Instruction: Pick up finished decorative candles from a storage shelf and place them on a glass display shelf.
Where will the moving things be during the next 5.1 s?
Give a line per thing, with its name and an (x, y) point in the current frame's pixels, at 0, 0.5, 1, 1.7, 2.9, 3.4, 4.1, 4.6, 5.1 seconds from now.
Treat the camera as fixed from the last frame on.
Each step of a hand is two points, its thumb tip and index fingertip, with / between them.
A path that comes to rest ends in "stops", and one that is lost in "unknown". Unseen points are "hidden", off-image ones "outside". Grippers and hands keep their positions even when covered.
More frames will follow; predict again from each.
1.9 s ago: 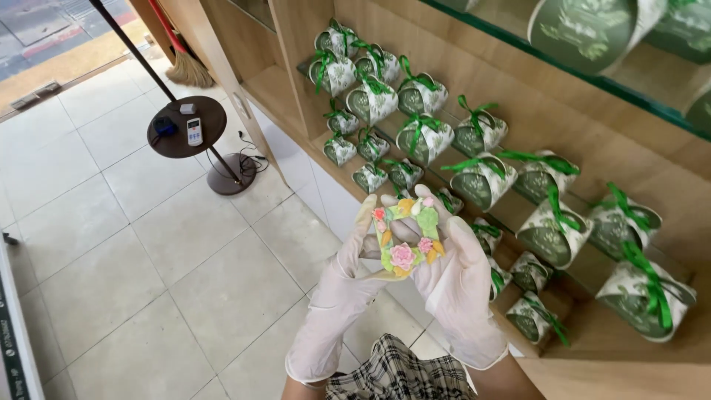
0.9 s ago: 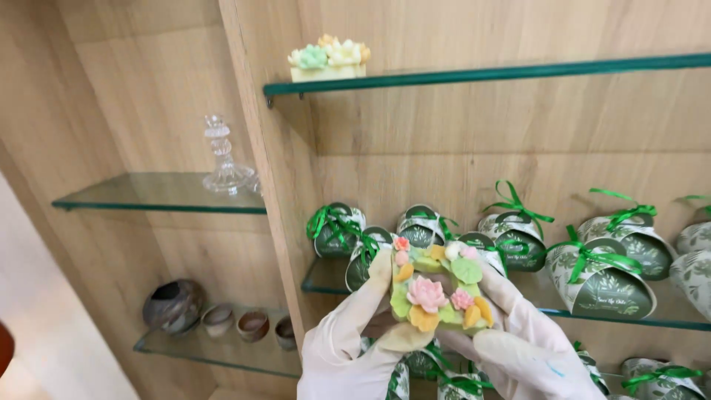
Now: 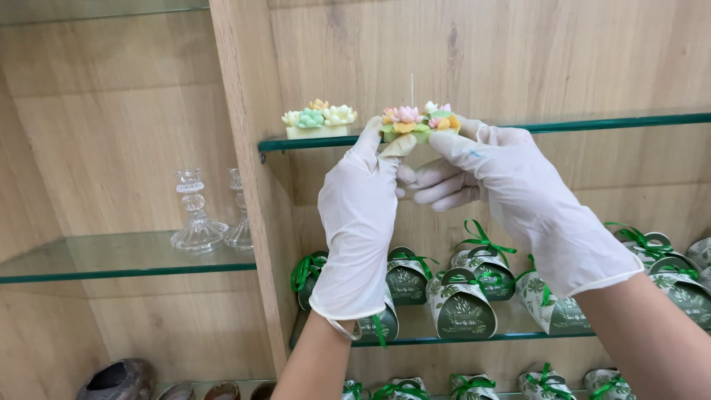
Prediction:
green square candle with pink flowers: (419, 123) (409, 129) (405, 134) hidden hidden hidden hidden hidden hidden
left hand: (407, 142)/(389, 118) (401, 138)/(382, 131) (402, 155)/(375, 136) outside unknown
right hand: (443, 130)/(424, 134) (432, 133)/(437, 142) (438, 140)/(442, 149) outside unknown

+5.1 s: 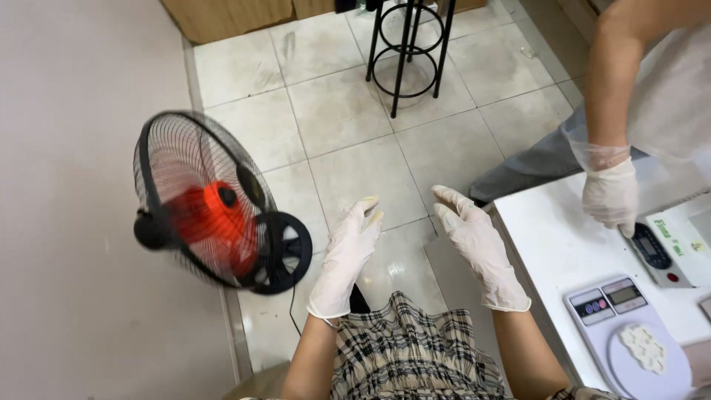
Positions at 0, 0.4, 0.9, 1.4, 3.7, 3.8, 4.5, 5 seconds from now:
black stool with woven-pattern seat: (408, 39) (408, 39) (408, 39) outside outside stops
left hand: (380, 219)/(374, 202) (369, 119)/(368, 106) (361, 16)/(352, 22) outside (433, 17)/(432, 22) (458, 4)/(458, 11) outside outside
right hand: (437, 210)/(437, 191) (416, 125)/(422, 117) (426, 54)/(450, 54) (437, 4)/(458, 24) (489, 21)/(489, 16) (522, 13)/(518, 12) outside outside

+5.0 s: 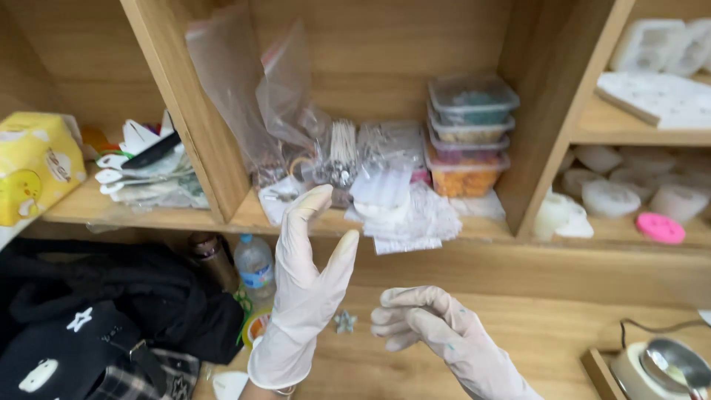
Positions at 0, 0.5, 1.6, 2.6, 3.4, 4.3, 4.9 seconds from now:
blue ring candle with flowers: hidden outside outside (396, 214) outside hidden hidden
left hand: (354, 235)/(325, 192) outside outside (434, 250)/(372, 156) outside unknown
right hand: (413, 315)/(388, 303) (534, 101)/(463, 108) (473, 21)/(432, 30) (425, 175)/(388, 166) outside unknown

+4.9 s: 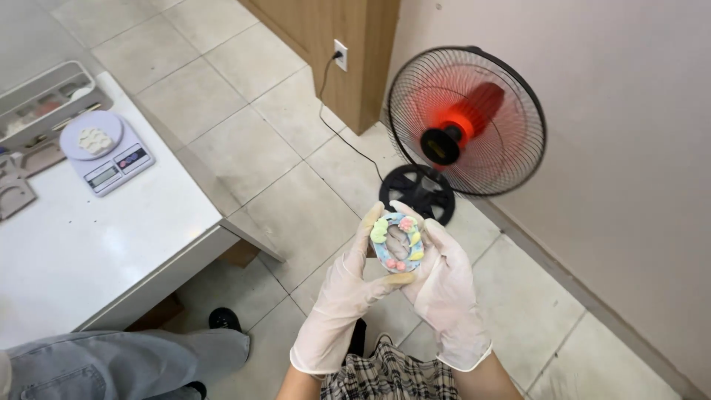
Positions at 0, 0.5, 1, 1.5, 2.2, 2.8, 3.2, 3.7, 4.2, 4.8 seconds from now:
blue ring candle with flowers: (398, 242) (305, 107) (245, 14) outside outside outside outside outside outside outside
left hand: (412, 282)/(376, 202) (314, 133)/(282, 88) (257, 36)/(220, 2) outside outside outside outside outside outside outside
right hand: (430, 223)/(396, 207) (320, 83)/(296, 85) outside outside outside outside outside outside outside outside

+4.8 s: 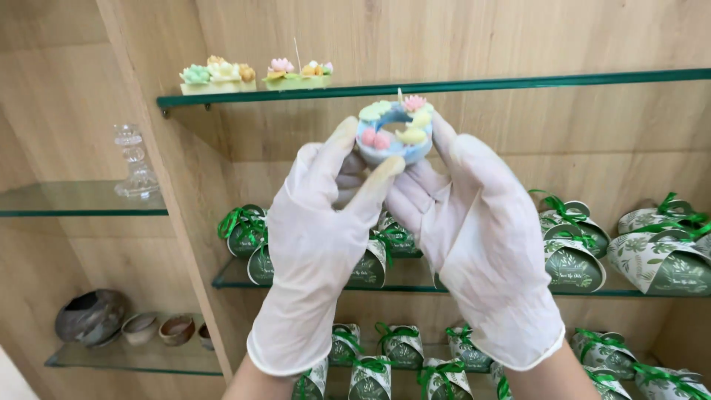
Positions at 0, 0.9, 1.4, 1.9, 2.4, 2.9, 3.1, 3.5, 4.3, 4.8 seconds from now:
blue ring candle with flowers: (394, 131) (445, 48) (421, 61) hidden hidden hidden hidden hidden hidden hidden
left hand: (399, 175)/(358, 125) (454, 59)/(423, 68) (442, 112)/(406, 80) outside outside unknown
right hand: (465, 141)/(410, 104) (495, 45)/(470, 47) (580, 119)/(504, 112) outside outside unknown

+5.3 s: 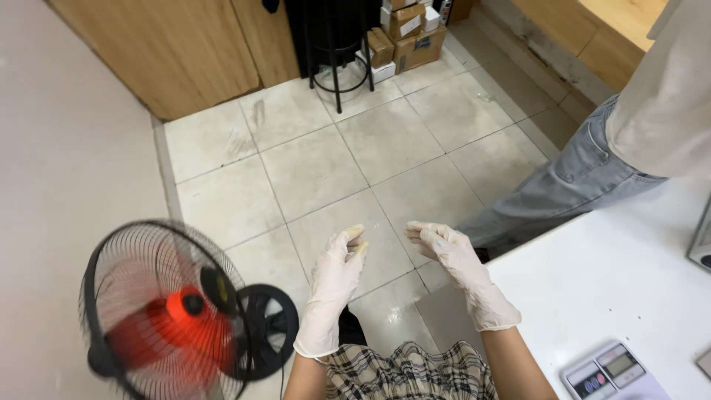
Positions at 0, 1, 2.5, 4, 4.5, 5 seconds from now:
left hand: (366, 249)/(361, 231) (441, 50)/(445, 42) outside outside outside outside
right hand: (425, 229)/(413, 227) (476, 54)/(466, 61) (567, 2)/(558, 5) outside outside outside

